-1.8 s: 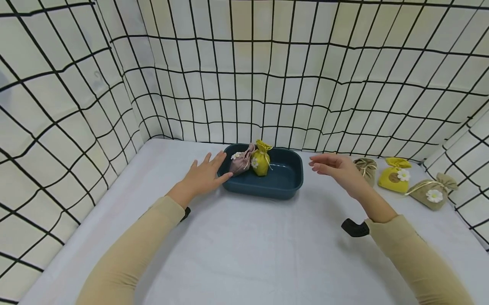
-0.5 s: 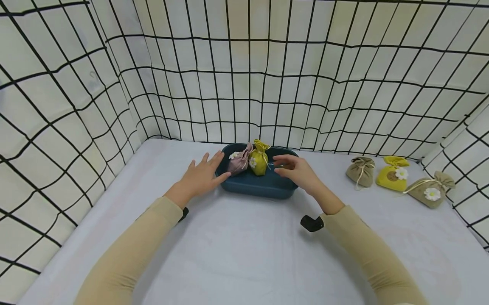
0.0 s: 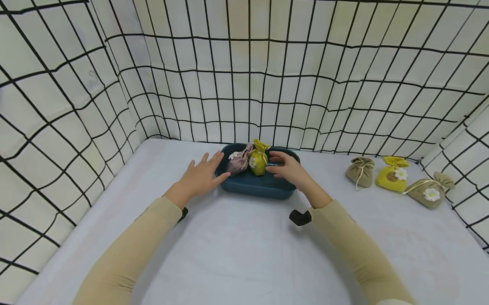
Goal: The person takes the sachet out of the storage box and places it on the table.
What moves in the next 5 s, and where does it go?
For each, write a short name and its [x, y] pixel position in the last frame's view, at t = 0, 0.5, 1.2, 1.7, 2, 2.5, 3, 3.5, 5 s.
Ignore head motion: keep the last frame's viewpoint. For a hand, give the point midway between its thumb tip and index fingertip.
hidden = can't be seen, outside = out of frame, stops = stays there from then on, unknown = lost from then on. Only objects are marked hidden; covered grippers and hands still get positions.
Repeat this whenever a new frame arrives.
yellow sachet with white flower: [259, 160] [259, 160] [258, 159] [258, 158] [257, 158] [257, 157] [258, 156] [260, 159] [269, 153]
right hand: [259, 160] [255, 158] [250, 159] [249, 160] [249, 161] [249, 159] [250, 158] [250, 158] [262, 152]

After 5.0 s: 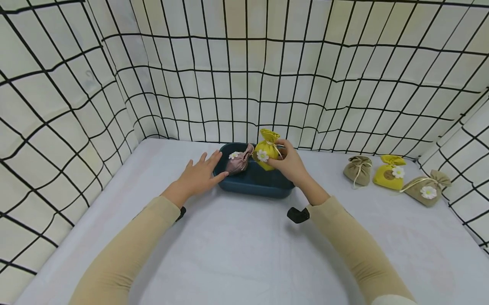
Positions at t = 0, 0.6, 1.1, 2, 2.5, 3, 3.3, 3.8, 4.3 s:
yellow sachet with white flower: [267, 152] [271, 154] [277, 157] [295, 161] [299, 170] [306, 181] [311, 186] [322, 188] [335, 189]
right hand: [260, 151] [267, 153] [273, 156] [292, 160] [297, 169] [302, 180] [308, 185] [320, 187] [332, 188]

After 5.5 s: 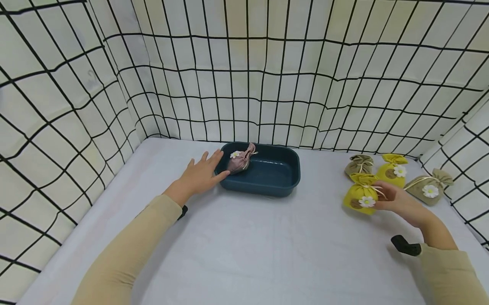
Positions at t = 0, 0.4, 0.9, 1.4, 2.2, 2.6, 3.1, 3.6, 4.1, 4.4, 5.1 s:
right hand: [358, 195] [363, 197] [366, 198] [366, 198] [369, 195] [371, 194] [379, 186] [380, 181] [374, 171] [361, 171] [331, 172]

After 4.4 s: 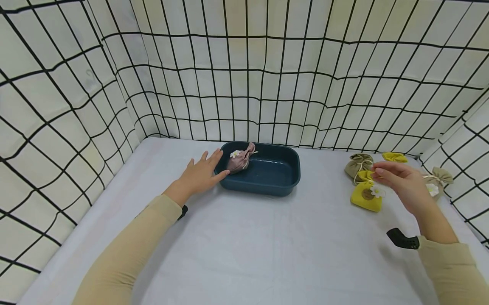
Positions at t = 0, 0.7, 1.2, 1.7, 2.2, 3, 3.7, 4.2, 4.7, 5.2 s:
right hand: [361, 170] [331, 171] [305, 169] [282, 164] [265, 165] [250, 162] [244, 160] [238, 160] [231, 158] [228, 160]

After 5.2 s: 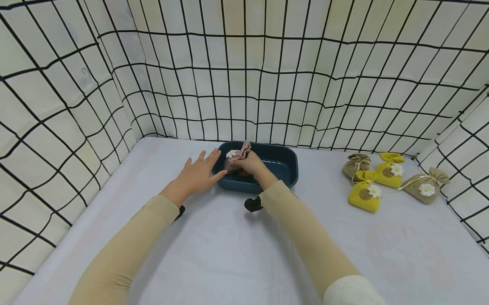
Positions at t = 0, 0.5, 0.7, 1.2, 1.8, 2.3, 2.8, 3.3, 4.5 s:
pink sachet with white flower: [236, 158] [236, 159] [235, 159] [235, 159] [236, 154] [240, 150] [248, 153] [260, 153] [290, 156]
right hand: [226, 160] [230, 157] [230, 156] [230, 154] [231, 148] [236, 145] [243, 147] [257, 148] [289, 149]

